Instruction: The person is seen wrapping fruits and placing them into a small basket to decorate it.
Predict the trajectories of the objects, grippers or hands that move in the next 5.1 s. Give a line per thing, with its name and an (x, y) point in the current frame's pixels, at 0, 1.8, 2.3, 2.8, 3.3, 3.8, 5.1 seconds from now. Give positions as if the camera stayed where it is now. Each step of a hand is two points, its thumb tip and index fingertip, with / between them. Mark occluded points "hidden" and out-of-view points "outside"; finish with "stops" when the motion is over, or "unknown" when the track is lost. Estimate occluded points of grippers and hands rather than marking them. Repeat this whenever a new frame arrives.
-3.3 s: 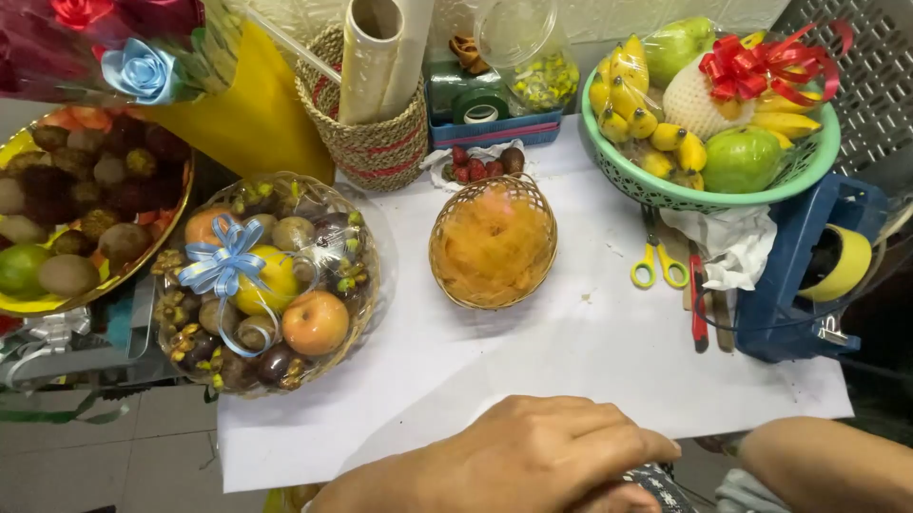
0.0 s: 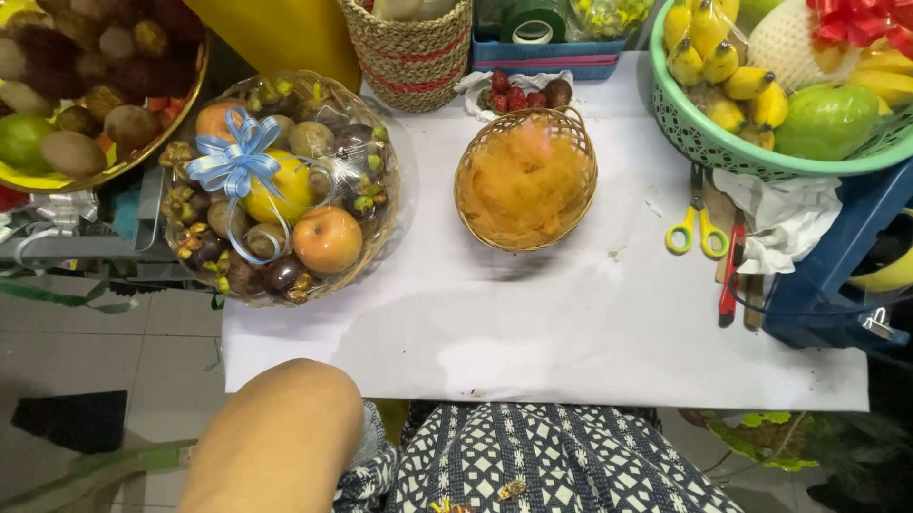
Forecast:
orange basket lining: (525, 182) (525, 182) (525, 182) (530, 173) (514, 182) (516, 179) (505, 178)

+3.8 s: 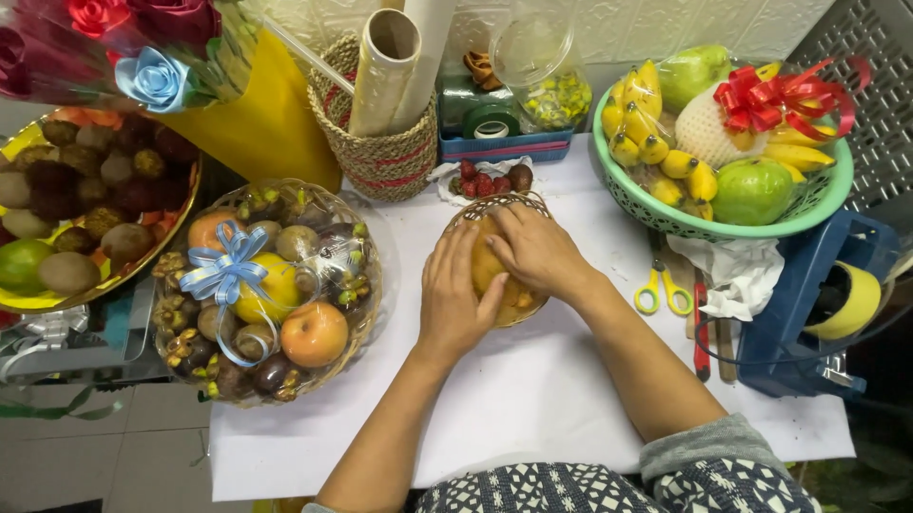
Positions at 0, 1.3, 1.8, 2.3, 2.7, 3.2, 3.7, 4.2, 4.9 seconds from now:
orange basket lining: (496, 265) (485, 263) (488, 263) (483, 268) (477, 265) (479, 264) (479, 270) (491, 259) (491, 259)
left hand: (505, 274)/(477, 227) (475, 272)/(459, 249) (475, 274)/(469, 260) (440, 261)/(456, 232) (409, 254)/(461, 219) (452, 243)/(461, 216) (450, 241)/(455, 217) (378, 280)/(339, 231) (40, 241)/outside
right hand: (491, 238)/(491, 213) (493, 301)/(478, 241) (493, 299)/(474, 243) (490, 300)/(476, 242) (488, 296)/(477, 236) (489, 298)/(475, 230) (499, 306)/(482, 236) (520, 303)/(500, 235) (539, 295)/(517, 228)

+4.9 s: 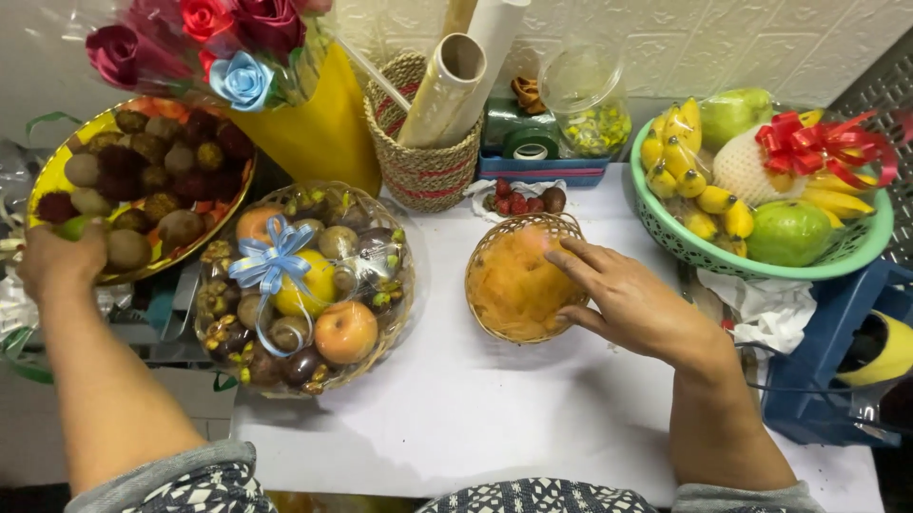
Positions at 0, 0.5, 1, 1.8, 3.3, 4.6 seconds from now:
green citrus fruit: (78, 231) (81, 251) (85, 283) (490, 298) (524, 273) (557, 277)
white wiping tissue: (759, 301) (759, 301) (759, 301) (750, 294) (551, 290) (570, 265)
right hand: (563, 315)/(547, 249) (554, 335)/(541, 272) (620, 303)/(643, 295) (705, 315)/(740, 321) (556, 262)/(545, 225) (578, 224)/(560, 242)

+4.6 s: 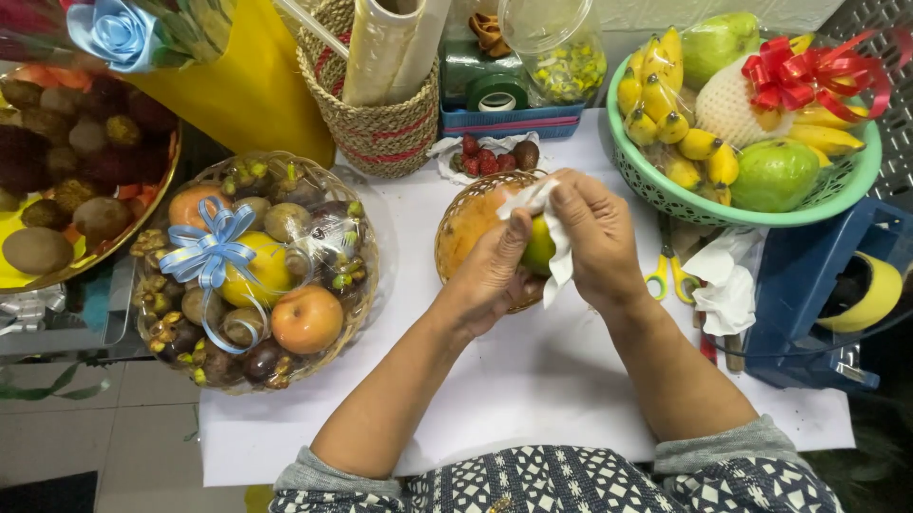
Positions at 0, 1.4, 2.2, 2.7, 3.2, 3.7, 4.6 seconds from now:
green citrus fruit: (536, 244) (538, 238) (537, 228) (530, 223) (534, 228) (484, 200) (507, 233)
white wiping tissue: (549, 232) (555, 236) (571, 242) (546, 238) (557, 225) (592, 214) (533, 241)
left hand: (526, 205)/(566, 232) (534, 212)/(545, 215) (527, 205)/(537, 193) (522, 207)/(506, 186) (560, 236)/(516, 177) (470, 189)/(463, 169) (470, 246)/(472, 226)
right hand: (556, 182)/(538, 205) (563, 183)/(541, 196) (567, 183)/(545, 183) (528, 204)/(516, 178) (547, 182)/(545, 176) (580, 176)/(572, 164) (515, 264)/(508, 203)

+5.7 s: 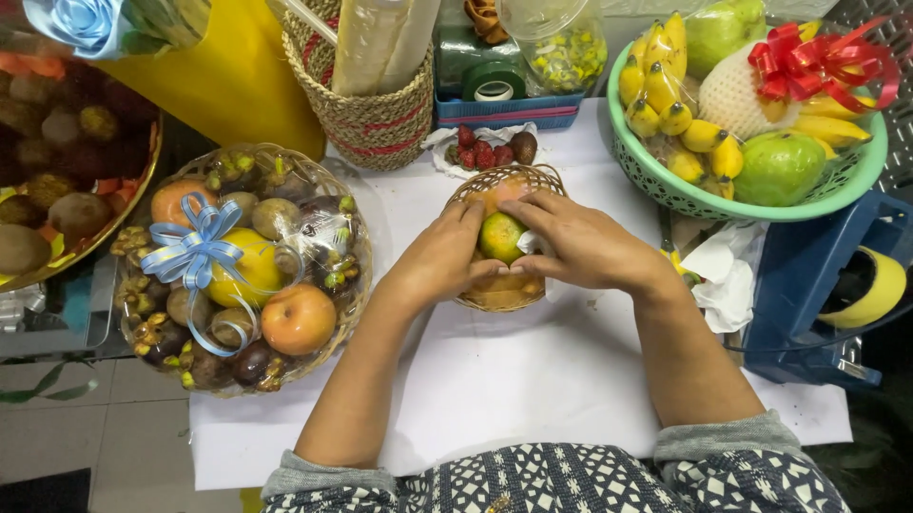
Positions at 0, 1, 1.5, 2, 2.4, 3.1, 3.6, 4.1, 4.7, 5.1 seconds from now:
white wiping tissue: (528, 244) (547, 251) (588, 269) (583, 280) (626, 231) (496, 314) (574, 290) (558, 339) (549, 267) (539, 243)
orange basket lining: (502, 271) (507, 254) (518, 252) (507, 253) (508, 257) (524, 238) (525, 239) (518, 243) (516, 219) (521, 216)
left hand: (503, 265)/(482, 198) (502, 280)/(481, 211) (509, 278)/(508, 196) (516, 245)/(515, 189) (515, 249)/(517, 194) (512, 229)/(509, 195) (508, 226)/(497, 193) (511, 228)/(494, 191) (483, 209)/(487, 177) (467, 200)/(476, 173)
right hand: (510, 268)/(505, 207) (541, 206)/(501, 187) (571, 236)/(566, 226) (549, 236)/(551, 209) (544, 272)/(538, 200) (497, 325)/(499, 308) (489, 335)/(487, 301) (519, 334)/(524, 307) (510, 296)/(505, 281) (470, 277)/(467, 285)

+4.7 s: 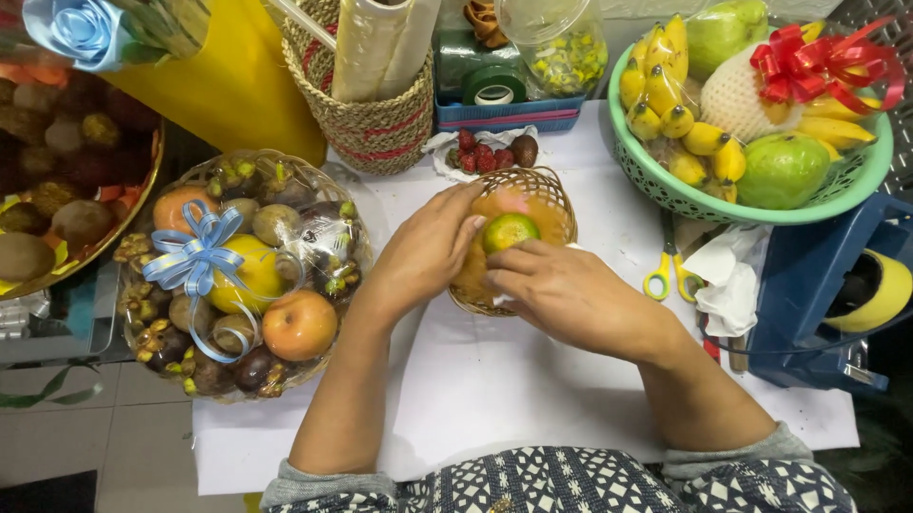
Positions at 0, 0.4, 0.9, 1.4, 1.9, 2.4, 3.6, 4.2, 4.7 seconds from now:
white wiping tissue: (549, 274) (538, 249) (560, 238) (540, 263) (589, 252) (548, 260) (636, 266) (637, 231) (588, 291)
orange basket lining: (514, 228) (516, 225) (501, 244) (498, 259) (511, 254) (502, 264) (507, 252) stops
left hand: (481, 217)/(486, 183) (465, 208)/(474, 180) (454, 263)/(453, 247) (462, 265)/(462, 246) (464, 261)/(468, 219) (490, 275)/(478, 240) (485, 271)/(478, 236) (489, 273)/(478, 236) (491, 277)/(478, 236)
right hand: (510, 303)/(505, 288) (470, 284)/(467, 291) (493, 270)/(474, 268) (481, 208)/(478, 204) (537, 214)/(540, 190) (525, 269)/(494, 218) (523, 310)/(550, 275) (538, 259)/(555, 246) (552, 231)/(547, 219)

